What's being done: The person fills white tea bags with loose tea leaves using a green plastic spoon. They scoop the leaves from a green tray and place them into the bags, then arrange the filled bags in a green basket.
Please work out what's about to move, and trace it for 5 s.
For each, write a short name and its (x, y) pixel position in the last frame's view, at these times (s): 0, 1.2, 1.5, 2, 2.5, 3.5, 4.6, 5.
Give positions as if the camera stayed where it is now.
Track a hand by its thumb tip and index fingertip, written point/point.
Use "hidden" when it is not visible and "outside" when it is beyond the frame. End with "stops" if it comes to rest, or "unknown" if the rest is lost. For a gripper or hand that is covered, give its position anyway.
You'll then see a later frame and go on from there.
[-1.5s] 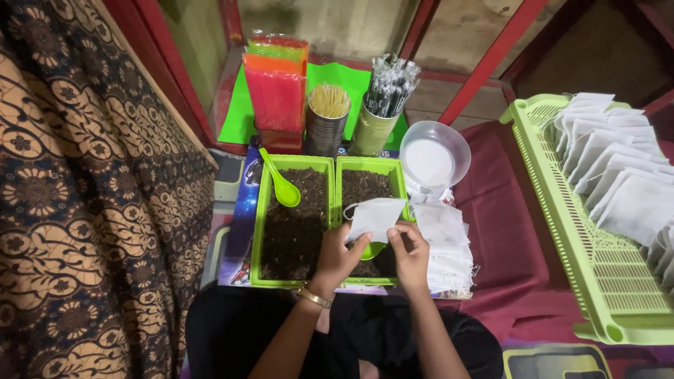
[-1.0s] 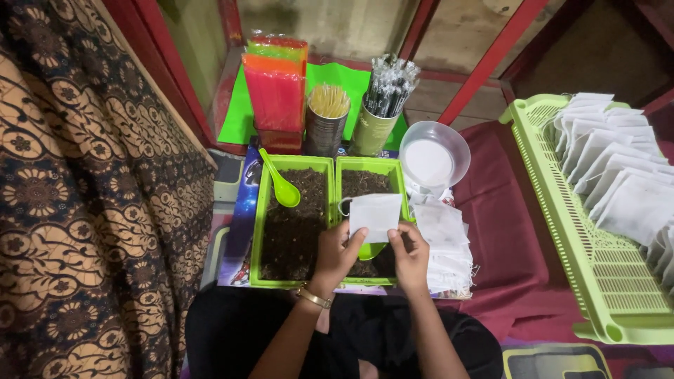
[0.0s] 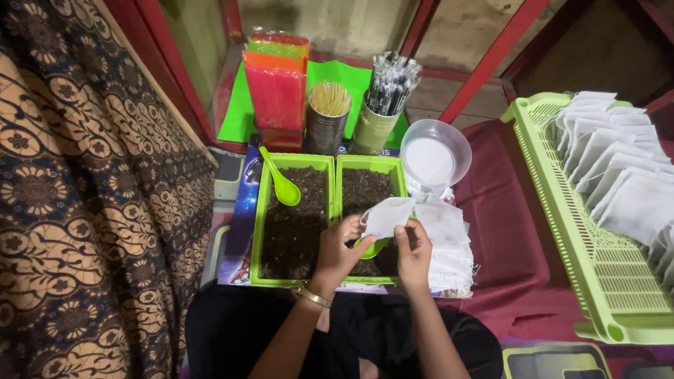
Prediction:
white drawstring tea bag: (386, 218) (372, 220) (375, 212) (370, 214) (370, 219) (378, 238) (374, 229) (376, 228)
left hand: (380, 236)/(366, 217) (362, 226)/(357, 246) (372, 231)/(365, 229) (369, 236)/(361, 231) (378, 233)/(362, 253) (371, 240)/(371, 232) (354, 222)/(347, 200) (367, 229)/(365, 213)
right hand: (398, 226)/(393, 228) (385, 230)/(383, 235) (391, 229)/(385, 231) (388, 230)/(386, 226) (388, 232)/(383, 227) (395, 232)/(396, 230) (403, 232)/(414, 218) (403, 231)/(414, 220)

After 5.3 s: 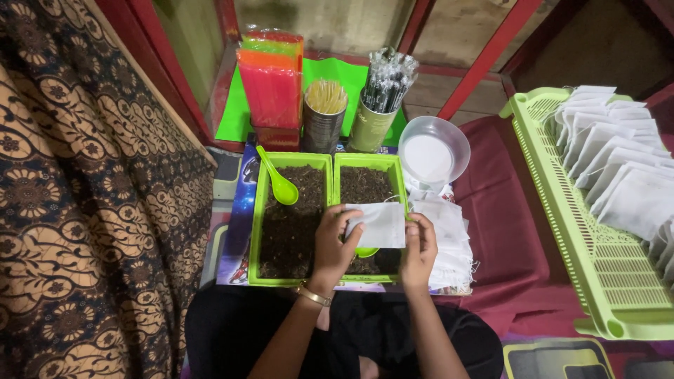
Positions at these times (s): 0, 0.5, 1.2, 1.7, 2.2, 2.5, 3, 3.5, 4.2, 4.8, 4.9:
white drawstring tea bag: (376, 224) (379, 227) (380, 232) (380, 225) (375, 221) (379, 229) (376, 228) (378, 231) (360, 226) (344, 219) (342, 220)
green plastic spoon: (368, 252) (368, 252) (368, 252) (368, 252) (368, 252) (368, 252) (368, 252) (368, 252) (368, 252) (380, 235) (380, 238)
left hand: (362, 225)/(362, 214) (362, 223)/(362, 214) (371, 231)/(372, 233) (370, 230)/(369, 223) (360, 223)/(361, 223) (369, 231)/(369, 230) (368, 227)/(372, 221) (367, 228)/(371, 217) (370, 239)/(358, 200) (366, 227)/(342, 199) (365, 226)/(340, 200)
right hand: (413, 226)/(411, 215) (378, 244)/(387, 227) (378, 236)/(378, 234) (386, 235)/(383, 232) (383, 233)/(382, 230) (387, 233)/(384, 225) (384, 234)/(384, 236) (386, 233)/(387, 230) (398, 229)/(393, 220) (402, 224)/(406, 216) (397, 230)/(394, 225)

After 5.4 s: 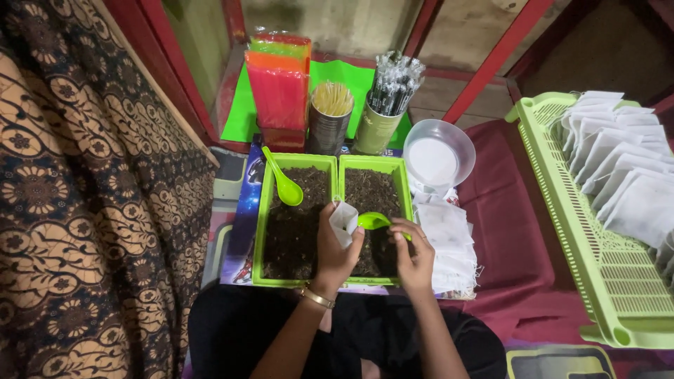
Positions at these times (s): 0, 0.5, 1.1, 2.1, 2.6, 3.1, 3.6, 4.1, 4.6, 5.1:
white drawstring tea bag: (343, 223) (347, 223) (350, 223) (367, 231) (366, 234) (367, 233) (358, 221) (365, 241) (390, 222) (392, 226)
green plastic spoon: (381, 222) (381, 239) (397, 236) (423, 226) (402, 222) (401, 220) (413, 225) (398, 237) (381, 250) (381, 250)
left hand: (365, 229)/(341, 202) (366, 229)/(344, 202) (370, 229)/(350, 201) (379, 244)/(365, 208) (381, 247)/(365, 209) (379, 245)/(366, 209) (358, 226)/(366, 205) (350, 234)/(371, 214) (375, 237)/(375, 230) (377, 238)/(377, 220)
right hand: (398, 231)/(389, 229) (392, 235)/(383, 238) (421, 228)/(409, 228) (470, 222)/(459, 222) (436, 227)/(424, 222) (431, 230)/(421, 225) (450, 222)/(442, 222) (393, 238)/(385, 225) (407, 229)/(397, 227) (388, 237)/(385, 236)

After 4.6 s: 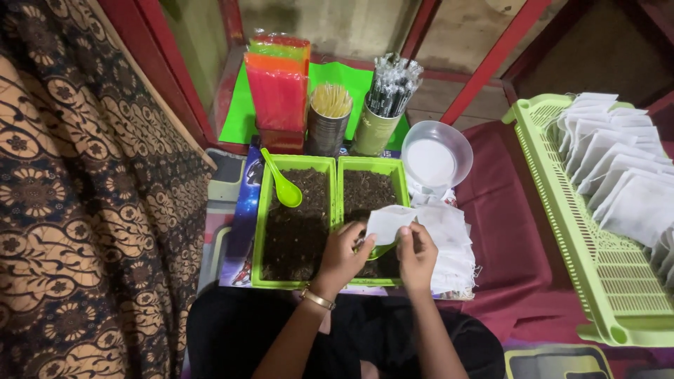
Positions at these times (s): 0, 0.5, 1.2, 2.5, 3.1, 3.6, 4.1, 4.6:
white drawstring tea bag: (389, 223) (391, 227) (376, 235) (379, 217) (390, 225) stops
left hand: (374, 238)/(374, 231) (376, 239)/(376, 221) (383, 247)/(377, 227) (365, 238)/(366, 226) (378, 242)/(373, 213) (369, 238)/(368, 218) stops
right hand: (405, 230)/(396, 228) (386, 238)/(384, 237) (391, 235)/(391, 232) (375, 243)/(380, 225) (375, 245)/(378, 233) (375, 245)/(380, 229) (373, 248)/(381, 233) (381, 244)/(385, 235)

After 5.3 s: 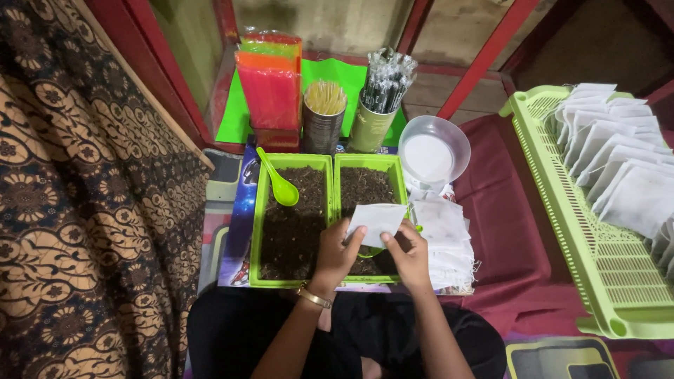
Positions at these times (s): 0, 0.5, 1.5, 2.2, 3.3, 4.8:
left hand: (362, 228)/(362, 226) (378, 245)/(367, 221) (377, 242)/(367, 244) (372, 241)/(367, 237) (369, 239)/(368, 239) (377, 239)/(357, 250)

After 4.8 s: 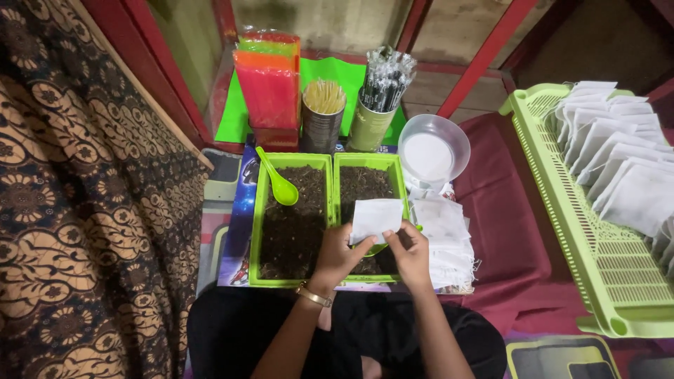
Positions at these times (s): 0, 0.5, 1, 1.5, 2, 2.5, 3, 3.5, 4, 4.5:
white drawstring tea bag: (376, 220) (382, 228) (381, 226) (383, 231) (376, 228) (381, 227) (417, 202) (441, 153) (439, 142) (433, 136)
left hand: (377, 239)/(357, 249) (371, 238)/(369, 240) (373, 234)/(362, 243) (367, 227)/(361, 247) (357, 222)/(357, 242) (364, 226)/(361, 226) (398, 200)/(399, 205) (424, 152)/(424, 148) (422, 143)/(424, 137) (427, 148)/(424, 146)
right hand: (384, 232)/(382, 227) (383, 238)/(382, 228) (395, 231)/(391, 232) (391, 230)/(389, 226) (386, 232)/(386, 228) (394, 225)/(392, 228) (432, 203)/(428, 214) (457, 160)/(455, 155) (455, 147)/(458, 135) (440, 150)/(442, 139)

